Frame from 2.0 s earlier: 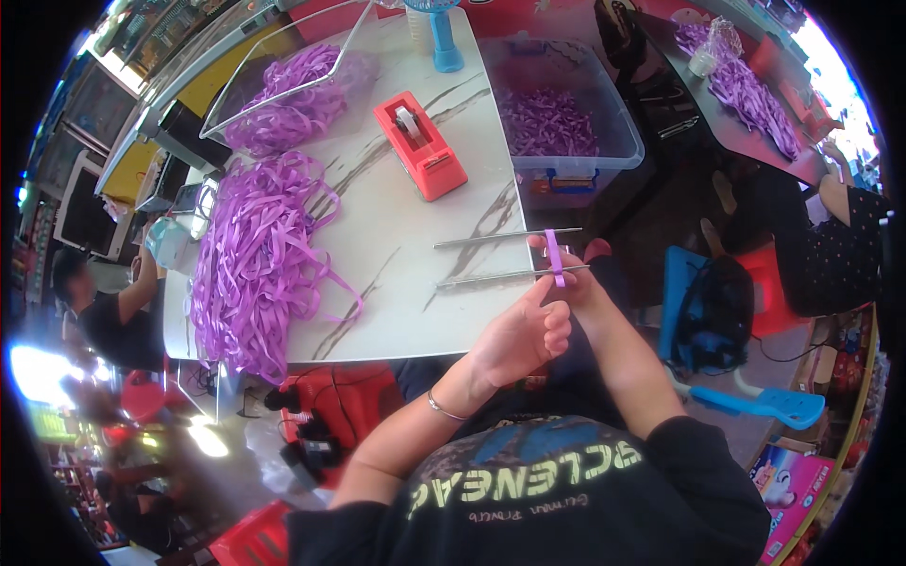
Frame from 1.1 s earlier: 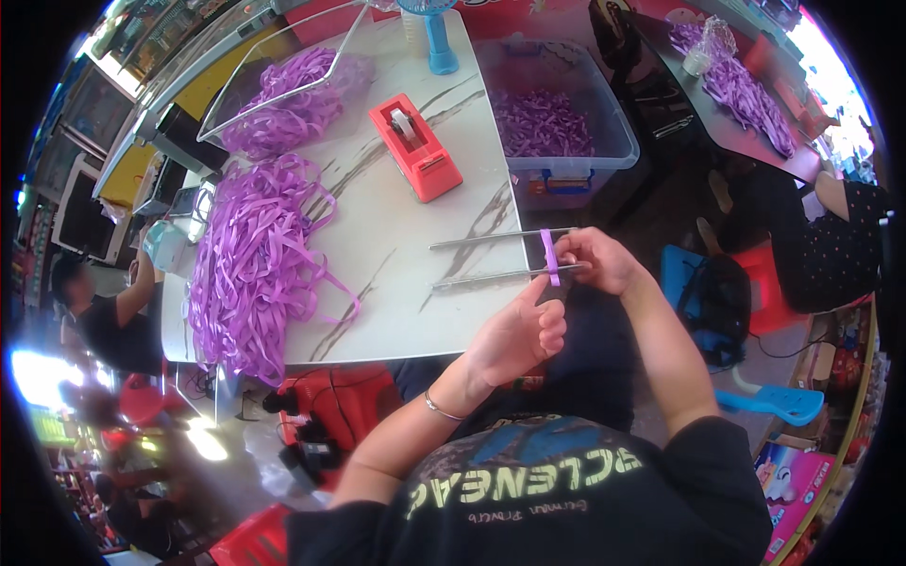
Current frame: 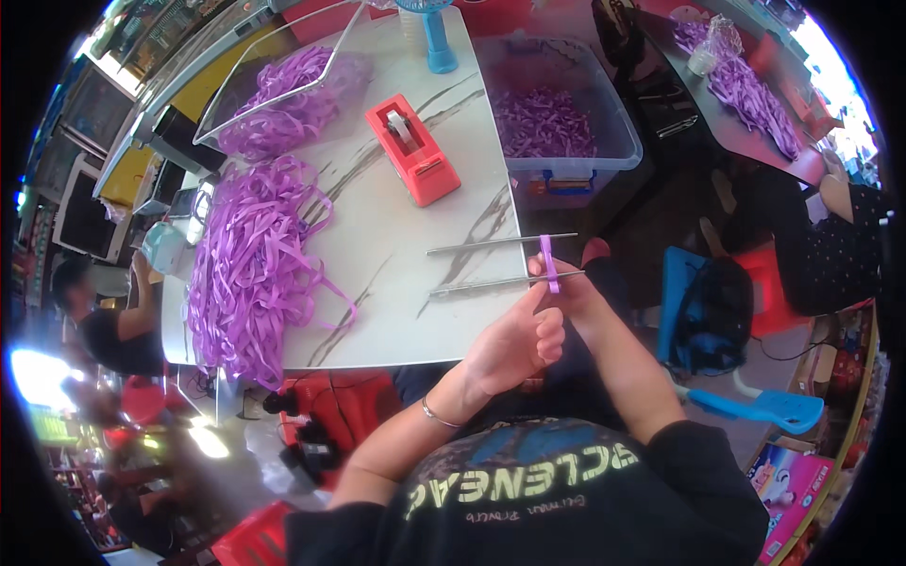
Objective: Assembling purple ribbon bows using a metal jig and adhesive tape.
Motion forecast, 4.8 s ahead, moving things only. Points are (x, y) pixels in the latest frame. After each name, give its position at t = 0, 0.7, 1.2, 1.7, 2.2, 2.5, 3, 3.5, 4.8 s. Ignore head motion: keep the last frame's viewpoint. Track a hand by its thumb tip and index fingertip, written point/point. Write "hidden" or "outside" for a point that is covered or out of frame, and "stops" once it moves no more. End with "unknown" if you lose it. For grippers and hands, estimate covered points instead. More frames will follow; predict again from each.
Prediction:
folded purple ribbon bow: (549, 265) (548, 264) (550, 263) (549, 261) (545, 264) (552, 264) (636, 312) (611, 313) (578, 331)
left hand: (536, 299)/(560, 278) (541, 317)/(556, 288) (540, 316)/(558, 284) (538, 313)/(555, 289) (526, 308)/(547, 282) (524, 303)/(552, 282) (601, 317)/(614, 271) (587, 313)/(590, 294) unknown
right hand: (539, 256)/(531, 270) (554, 246)/(572, 260) (558, 252)/(557, 261) (534, 249)/(522, 257) (537, 241)/(521, 247) (545, 245)/(534, 249) (641, 304)/(609, 265) (625, 319)/(597, 283) (588, 328)/(588, 325)

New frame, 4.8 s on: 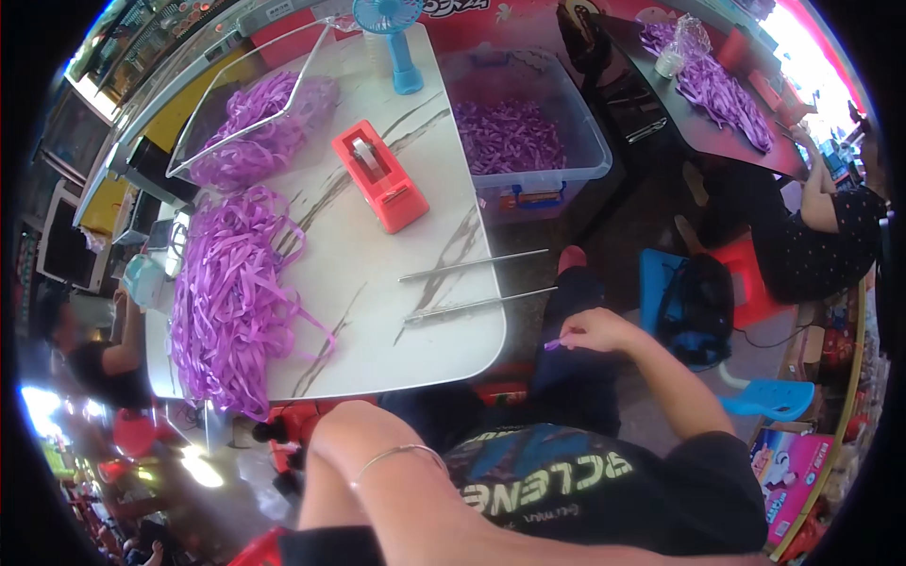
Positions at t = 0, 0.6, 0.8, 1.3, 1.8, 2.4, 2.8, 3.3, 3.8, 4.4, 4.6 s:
folded purple ribbon bow: (556, 344) (564, 308) (548, 130) hidden hidden hidden hidden hidden hidden hidden hidden
right hand: (566, 341)/(565, 338) (571, 301)/(576, 302) (566, 140)/(571, 149) (516, 283)/(511, 281) (437, 355)/(441, 349) (432, 350)/(438, 342) (435, 353)/(440, 344) (491, 398)/(493, 392) (506, 397)/(490, 379) (484, 436)/(477, 411) (487, 440)/(477, 428)

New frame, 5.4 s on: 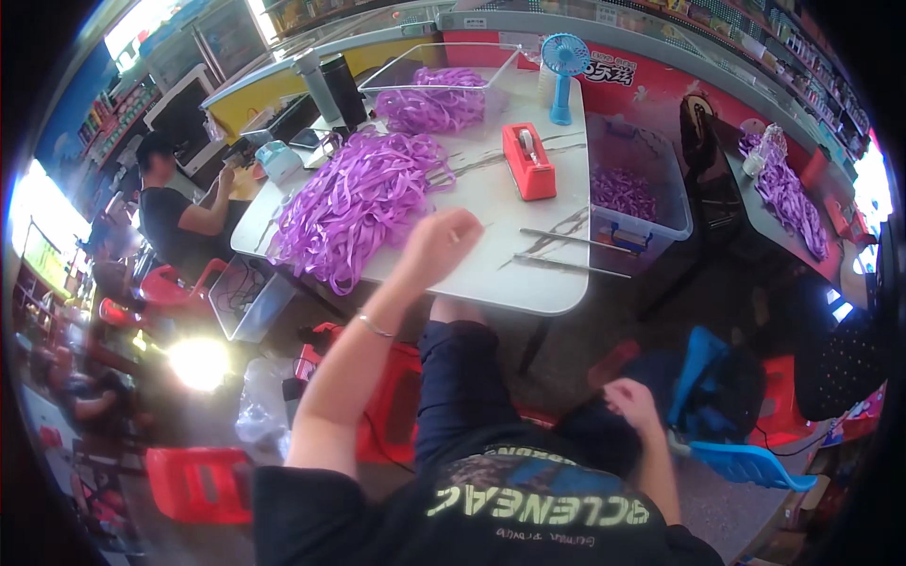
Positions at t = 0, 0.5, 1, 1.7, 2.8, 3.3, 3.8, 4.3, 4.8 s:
long purple ribbon strip: hidden hidden hidden hidden (437, 141) (475, 81) (500, 229) (561, 260) (610, 280)
left hand: (475, 231)/(472, 229) (430, 199)/(434, 193) (448, 268)/(447, 263) (421, 218)/(414, 168) (438, 113)/(440, 122) (495, 22)/(496, 37) (563, 295)/(573, 289) (457, 217)/(471, 194) (413, 173)/(432, 160)
right hand: (607, 393)/(605, 391) (609, 396)/(606, 400) (603, 399)/(599, 401) (518, 317)/(513, 306) (500, 314)/(502, 310) (509, 303)/(508, 299) (557, 307)/(556, 280) (641, 286)/(626, 296) (684, 281)/(669, 291)

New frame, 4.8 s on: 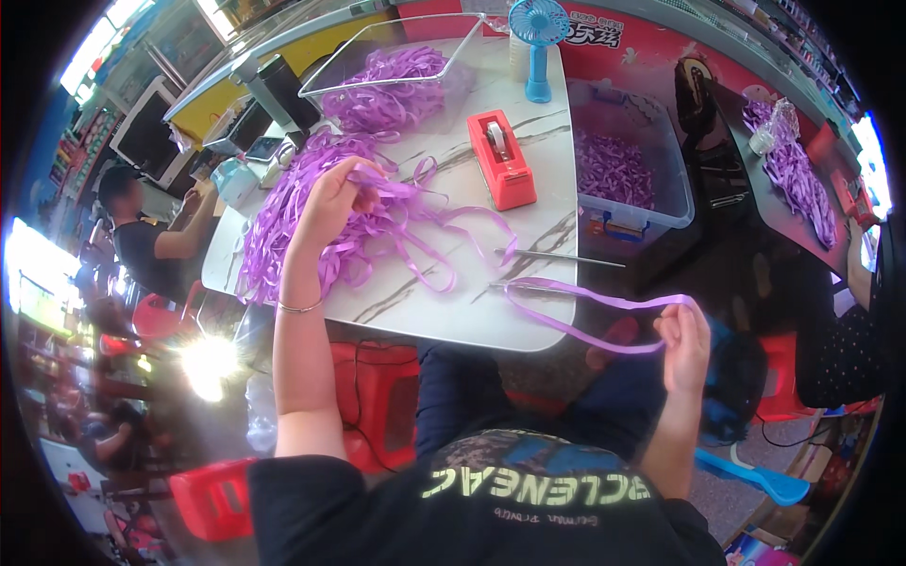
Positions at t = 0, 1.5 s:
long purple ribbon strip: (602, 300) (645, 356)
left hand: (364, 195)/(384, 176) (619, 373)/(628, 371)
right hand: (687, 303)/(669, 314) (667, 356)/(670, 325)

